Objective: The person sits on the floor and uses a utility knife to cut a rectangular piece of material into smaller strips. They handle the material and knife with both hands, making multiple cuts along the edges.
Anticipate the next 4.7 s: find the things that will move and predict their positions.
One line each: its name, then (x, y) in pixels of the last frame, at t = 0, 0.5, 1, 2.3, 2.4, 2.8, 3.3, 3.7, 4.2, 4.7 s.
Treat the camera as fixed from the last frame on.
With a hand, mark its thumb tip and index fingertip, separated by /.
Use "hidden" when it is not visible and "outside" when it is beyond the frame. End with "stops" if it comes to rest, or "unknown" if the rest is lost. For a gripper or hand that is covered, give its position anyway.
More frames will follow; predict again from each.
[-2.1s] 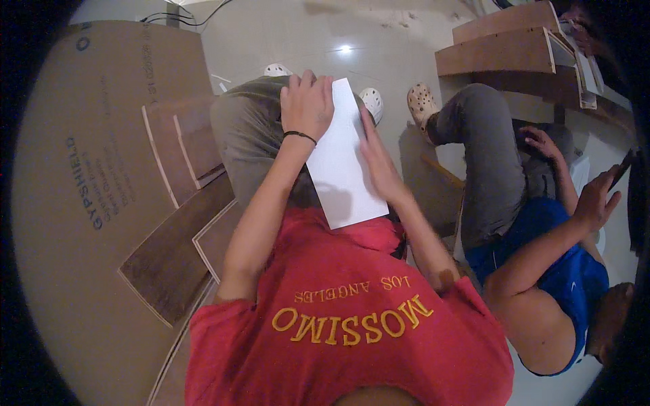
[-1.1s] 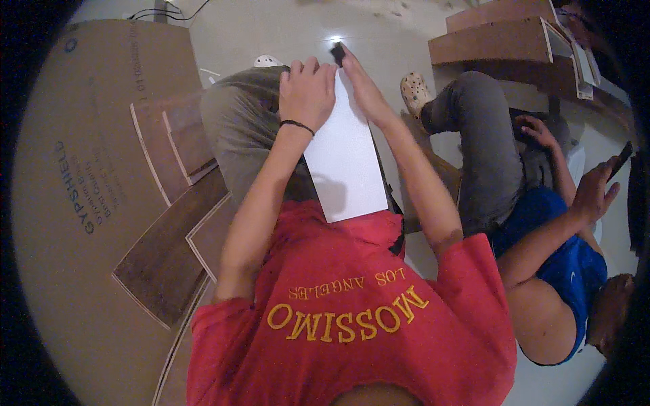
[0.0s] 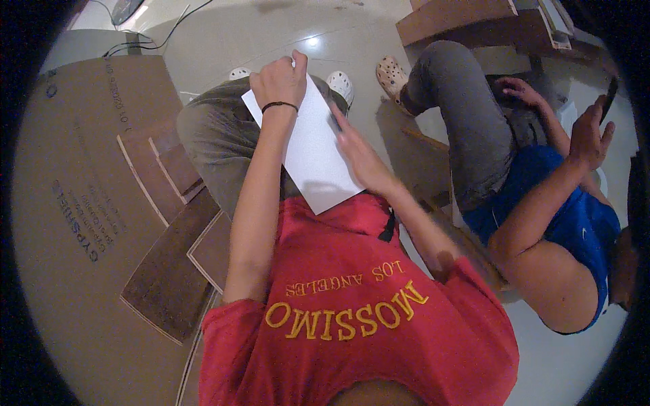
white rectangular panel: (310, 144) (296, 144) (282, 180) (286, 153) (283, 151) (283, 153) (284, 152) (284, 151) (289, 149) (301, 148)
black sanding block: (336, 122) (410, 171) (384, 155) (356, 143) (341, 106) (347, 118) (338, 90) (334, 89) (385, 84) (356, 101)
left hand: (299, 53)/(288, 69) (238, 88)/(232, 91) (308, 203)/(290, 134) (342, 167)/(318, 99) (341, 166)/(317, 99) (342, 166)/(317, 99) (341, 166)/(318, 101) (342, 166)/(316, 98) (348, 182)/(358, 114) (361, 205)/(378, 153)
right hand: (341, 138)/(336, 111) (406, 170)/(410, 146) (388, 148)/(387, 133) (356, 152)/(355, 119) (346, 127)/(345, 97) (348, 131)/(346, 100) (342, 118)/(342, 88) (337, 104)/(336, 77) (388, 72)/(385, 65) (362, 90)/(351, 79)

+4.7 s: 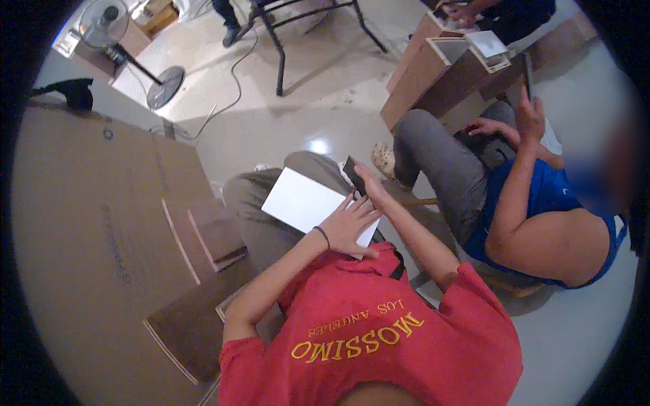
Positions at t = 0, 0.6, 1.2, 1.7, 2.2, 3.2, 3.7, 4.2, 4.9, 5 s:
white rectangular panel: (318, 211) (322, 219) (321, 218) (316, 198) (318, 198) (315, 197) (318, 198) (308, 198) (304, 211) (305, 210)
black sanding block: (354, 176) (347, 184) (354, 190) (356, 205) (337, 185) (302, 141) (388, 211) (378, 201) (361, 206) (363, 216)
left hand: (369, 251)/(376, 208) (289, 220)/(287, 228) (280, 203)/(278, 212) (285, 171)/(265, 172) (289, 174)/(267, 176) (292, 173)/(270, 175) (291, 171)/(280, 172) (337, 192)/(316, 155) (350, 219)/(322, 170) (350, 219)/(322, 171)
right hand: (356, 165)/(349, 160) (347, 189)/(342, 174) (354, 198)/(349, 182) (364, 217)/(354, 198) (339, 194)/(334, 175) (307, 148)/(307, 134) (387, 220)/(386, 197) (382, 199)/(376, 181) (365, 214)/(360, 192) (367, 222)/(362, 201)

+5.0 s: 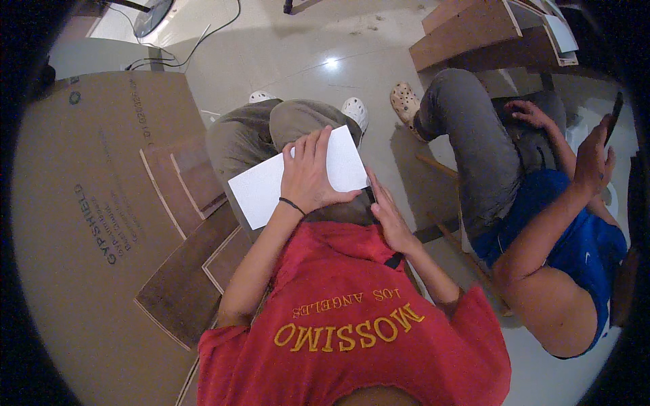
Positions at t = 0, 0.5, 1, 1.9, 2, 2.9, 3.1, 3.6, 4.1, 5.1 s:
white rectangular panel: (299, 177) (296, 177) (297, 178) (297, 177) (295, 178) (322, 187) (319, 180) (324, 159) (321, 167) (323, 169)
black sanding block: (371, 193) (361, 165) (368, 188) (348, 125) (358, 157) (394, 189) (395, 186) (386, 199) (381, 197) (373, 191)
left hand: (354, 192)/(326, 127) (353, 194)/(325, 129) (353, 193)/(328, 130) (355, 190)/(327, 129) (353, 190)/(325, 129) (290, 170)/(270, 140) (257, 140)/(253, 141) (308, 84)/(293, 90) (310, 91)/(298, 96) (308, 92)/(299, 96)
right hand: (374, 205)/(373, 171) (362, 175)/(360, 144) (369, 196)/(369, 163) (348, 146)/(349, 113) (359, 174)/(360, 140) (401, 187)/(392, 167) (400, 191)/(391, 165) (387, 204)/(380, 179) unknown

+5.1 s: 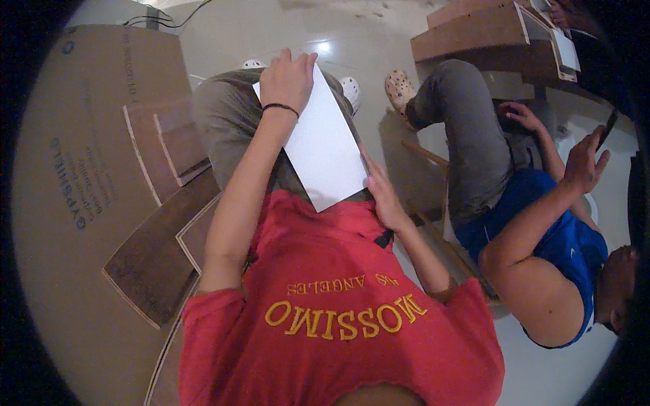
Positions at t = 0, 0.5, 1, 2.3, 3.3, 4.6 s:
white rectangular panel: (315, 138) (316, 137) (316, 136) outside hidden hidden
black sanding block: (365, 165) (375, 198) (370, 176) outside hidden hidden
right hand: (368, 184)/(365, 156) (379, 208)/(374, 182) (373, 183)/(366, 157) outside unknown

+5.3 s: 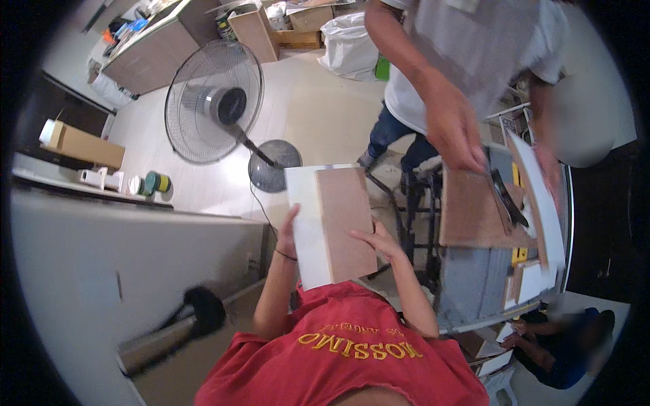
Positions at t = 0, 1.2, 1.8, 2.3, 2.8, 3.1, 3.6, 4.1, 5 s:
stack of white and brown boards: (331, 225) (361, 52) (417, 28) (471, 66) (538, 105) (552, 123) (566, 177) (575, 229) (581, 271)
left hand: (296, 204)/(317, 200) (342, 24)/(364, 40) (414, 22)/(417, 33) (475, 55)/(472, 69) (484, 79)/(480, 81) (508, 94)/(506, 97) (556, 150)/(558, 153) (610, 220)/(611, 225) (604, 271)/(610, 271)
right hand: (352, 227)/(361, 209) (377, 46)/(390, 55) (420, 34)/(422, 48) (475, 64)/(475, 80) (531, 108)/(527, 122) (545, 125)/(538, 136) (561, 178)/(553, 186) (571, 228)/(562, 235) (577, 275)/(569, 278)

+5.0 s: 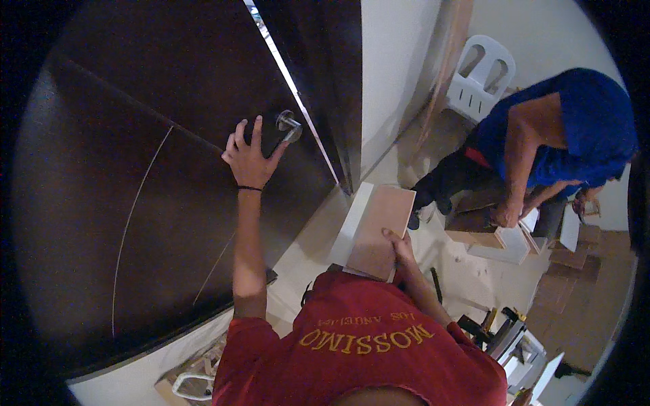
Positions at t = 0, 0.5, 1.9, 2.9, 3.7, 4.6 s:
stack of white and brown boards: (373, 229) (360, 222) (334, 127) (351, 91) (267, 53) (155, 118)
dark brown door: (168, 178) (162, 192) (157, 150) (213, 278) (307, 318) (307, 318)
left hand: (283, 143)/(260, 120) (273, 135)/(261, 131) (257, 120)/(248, 125) (261, 125)/(260, 132) (238, 74)/(233, 86) (152, 121)/(156, 124)
right hand: (385, 231)/(390, 224) (374, 213)/(369, 214) (330, 124)/(346, 124) (351, 93)/(359, 86) (269, 52)/(268, 45) (154, 112)/(157, 113)

